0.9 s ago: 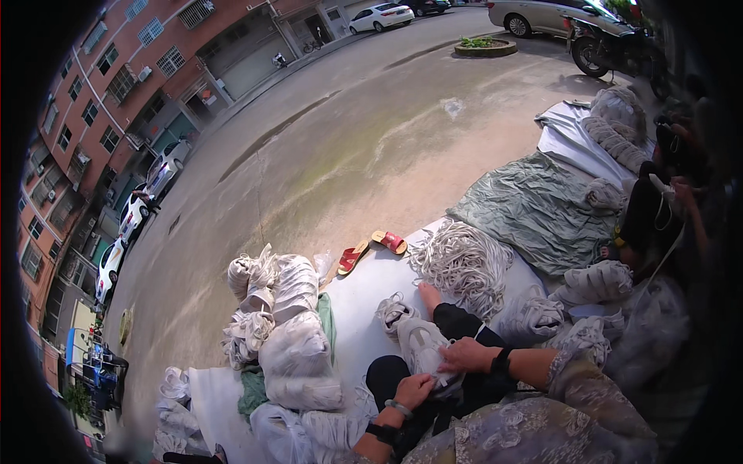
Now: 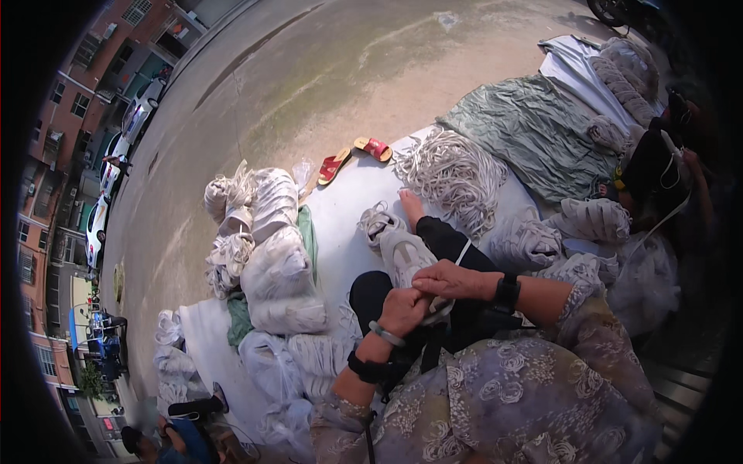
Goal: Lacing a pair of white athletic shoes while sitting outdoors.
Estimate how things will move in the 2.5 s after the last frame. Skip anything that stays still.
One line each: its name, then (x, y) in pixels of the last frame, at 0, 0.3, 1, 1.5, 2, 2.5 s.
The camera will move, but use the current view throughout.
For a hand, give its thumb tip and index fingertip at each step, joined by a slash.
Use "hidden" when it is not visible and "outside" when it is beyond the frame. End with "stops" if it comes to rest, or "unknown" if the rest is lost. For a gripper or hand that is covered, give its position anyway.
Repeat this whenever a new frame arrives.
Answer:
white shoelace: (460, 258) (420, 296) (410, 269) stops
left hand: (430, 295)/(426, 296) (421, 300)/(417, 302) (406, 279)/(401, 278) (411, 280)/(403, 278) (408, 276)/(401, 276) (409, 273)/(401, 276)
right hand: (417, 286)/(417, 289) (424, 298)/(424, 295) (423, 264)/(421, 265) (425, 264)/(425, 262) (421, 266)/(422, 265) (418, 268)/(419, 266)

